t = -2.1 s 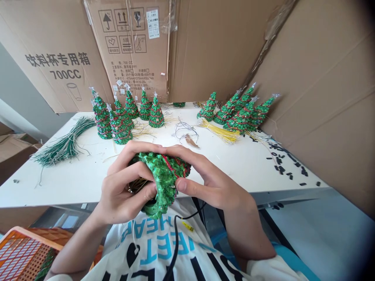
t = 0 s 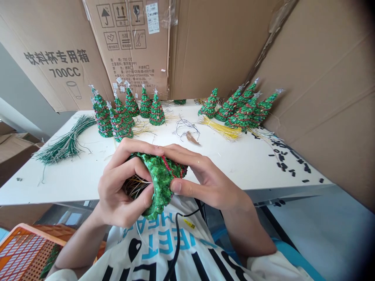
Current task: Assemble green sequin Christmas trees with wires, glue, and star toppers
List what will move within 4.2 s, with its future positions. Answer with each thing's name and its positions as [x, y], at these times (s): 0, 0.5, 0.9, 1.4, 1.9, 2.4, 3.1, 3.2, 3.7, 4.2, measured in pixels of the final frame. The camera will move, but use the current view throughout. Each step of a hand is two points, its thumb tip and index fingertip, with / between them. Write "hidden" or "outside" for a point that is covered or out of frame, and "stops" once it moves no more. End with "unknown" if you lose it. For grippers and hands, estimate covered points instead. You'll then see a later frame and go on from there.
green sequin Christmas tree with red garland and wires: [158, 180] [157, 165] [157, 167] [156, 169] [157, 166] [161, 158] [106, 120] [89, 116] [61, 104] [96, 118]
white hot glue gun with red trigger: hidden hidden hidden hidden hidden hidden [152, 160] [152, 160] [153, 144] [166, 162]
left hand: [158, 185]/[150, 187] [150, 167]/[140, 170] [154, 171]/[146, 171] [154, 171]/[149, 172] [155, 173]/[158, 169] [139, 189]/[156, 170] [86, 120]/[101, 124] [75, 118]/[86, 122] [61, 137]/[63, 121] [102, 159]/[91, 145]
right hand: [167, 192]/[148, 150] [151, 211]/[150, 138] [154, 202]/[152, 137] [154, 201]/[152, 139] [155, 195]/[153, 138] [159, 184]/[156, 133] [160, 146]/[167, 151] [150, 160]/[161, 157] [154, 154]/[160, 146] [162, 167]/[141, 166]

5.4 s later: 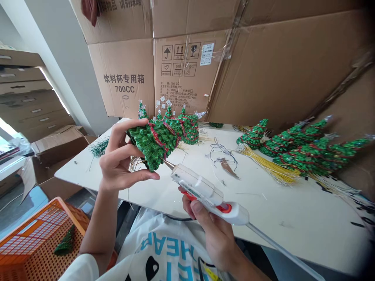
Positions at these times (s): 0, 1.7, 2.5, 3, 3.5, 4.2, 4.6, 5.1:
green sequin Christmas tree with red garland and wires: [159, 138] [159, 133] [175, 138] [184, 143] [204, 156] [207, 160] stops
white hot glue gun with red trigger: [205, 197] [210, 188] [180, 181] [191, 200] stops
left hand: [161, 180]/[147, 159] [164, 170]/[150, 150] [171, 171]/[159, 153] [188, 184]/[169, 165] [207, 206]/[191, 176] [210, 209]/[193, 177] [208, 203]/[191, 177] [192, 181]/[191, 180]
right hand: [193, 201]/[182, 204] [197, 191]/[184, 189] [181, 188]/[185, 183] [197, 182]/[194, 178] [213, 190]/[212, 183] [216, 196]/[215, 182] [215, 202]/[215, 182] [214, 204]/[217, 181]

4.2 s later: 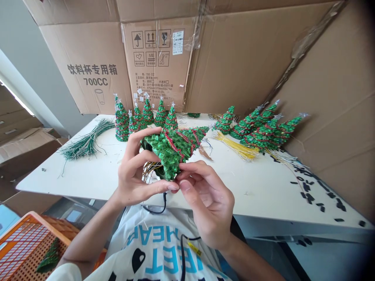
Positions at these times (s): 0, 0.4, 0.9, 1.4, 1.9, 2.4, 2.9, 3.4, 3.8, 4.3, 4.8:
left hand: [179, 192]/[164, 165] [177, 187]/[163, 166] [162, 169]/[163, 168] [170, 167]/[160, 169] [172, 168]/[161, 170] [174, 168]/[162, 169] [169, 163]/[162, 166] [165, 162]/[163, 164] [177, 169]/[163, 158] [156, 164]/[154, 153] [156, 168]/[154, 165]
right hand: [184, 179]/[180, 167] [184, 185]/[180, 166] [183, 187]/[182, 165] [180, 190]/[178, 168] [180, 189]/[179, 167] [180, 188]/[178, 166] [179, 187]/[178, 164] [180, 185]/[179, 160] [177, 183]/[179, 153] [193, 154]/[187, 154] [196, 156]/[193, 138]

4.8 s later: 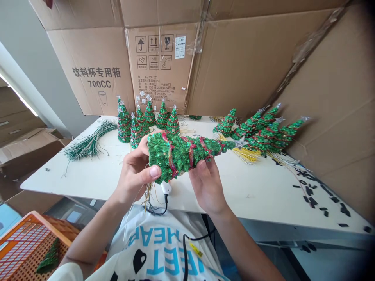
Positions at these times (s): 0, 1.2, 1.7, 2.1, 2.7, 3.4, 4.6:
green sequin Christmas tree with red garland and wires: [183, 153] [195, 154] [203, 159] [203, 159] [204, 150] [208, 145] [189, 155]
single yellow wire: hidden [128, 159] [128, 159] [128, 159] [128, 159] [139, 158] [109, 154]
left hand: [160, 169]/[157, 166] [178, 174]/[178, 156] [187, 197]/[187, 169] [185, 197]/[183, 167] [168, 158]/[179, 154] [124, 164]/[123, 164] [168, 156]/[163, 154]
right hand: [198, 158]/[195, 140] [211, 145]/[201, 140] [220, 148]/[211, 143] [224, 149]/[207, 140] [217, 144]/[205, 132] [217, 138]/[213, 134] [191, 149]/[189, 144]

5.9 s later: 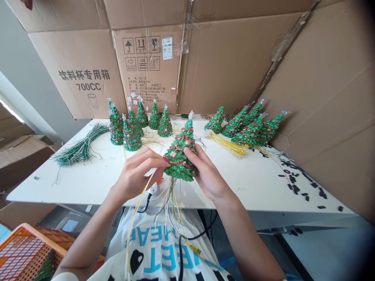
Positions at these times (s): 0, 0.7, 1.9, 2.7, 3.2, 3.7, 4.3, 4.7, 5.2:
green sequin Christmas tree with red garland and wires: [182, 154] [181, 154] [177, 157] [169, 163] [175, 159] [173, 160] [174, 160] [185, 155] [197, 150]
single yellow wire: [136, 209] [136, 202] [139, 204] [132, 165] [174, 183] [199, 202] [198, 139] [204, 142] [173, 161]
left hand: [163, 167]/[168, 168] [166, 168]/[170, 169] [170, 179]/[169, 171] [172, 166]/[171, 157] [169, 162]/[164, 164] [173, 166]/[175, 168] [173, 169]/[173, 171] [162, 168]/[163, 172] [148, 179]/[149, 183]
right hand: [183, 147]/[182, 144] [180, 148]/[179, 144] [179, 148]/[175, 144] [175, 149]/[170, 150] [183, 145]/[174, 144] [184, 146]/[173, 146] [187, 146]/[174, 147] [198, 140]/[191, 138] [212, 136]/[205, 134]

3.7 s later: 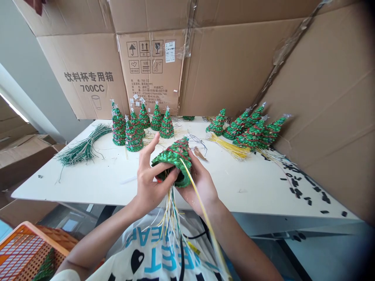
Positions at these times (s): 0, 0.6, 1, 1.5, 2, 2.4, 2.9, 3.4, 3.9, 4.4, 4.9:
green sequin Christmas tree with red garland and wires: [175, 161] [176, 161] [187, 156] [198, 152] [185, 156] [177, 158] [179, 158] [178, 159] [180, 156] [174, 151] [127, 126]
single yellow wire: [200, 203] [199, 140] [206, 144] [174, 162] hidden hidden hidden hidden hidden hidden hidden
left hand: [175, 166]/[176, 169] [175, 170]/[175, 171] [164, 168]/[164, 173] [150, 179]/[151, 184] [168, 167]/[172, 165] [173, 166]/[173, 169] [169, 170]/[170, 175] [172, 169]/[174, 173] [176, 168]/[173, 171] [168, 158]/[164, 161] [128, 137]/[125, 137]
right hand: [186, 147]/[175, 148] [188, 147]/[176, 148] [200, 142]/[192, 140] [213, 138]/[206, 136] [199, 143]/[189, 140] [189, 148]/[180, 145] [185, 155]/[181, 148] [182, 158]/[180, 153] [185, 153]/[183, 147] [188, 147]/[179, 138] [147, 183]/[160, 174]

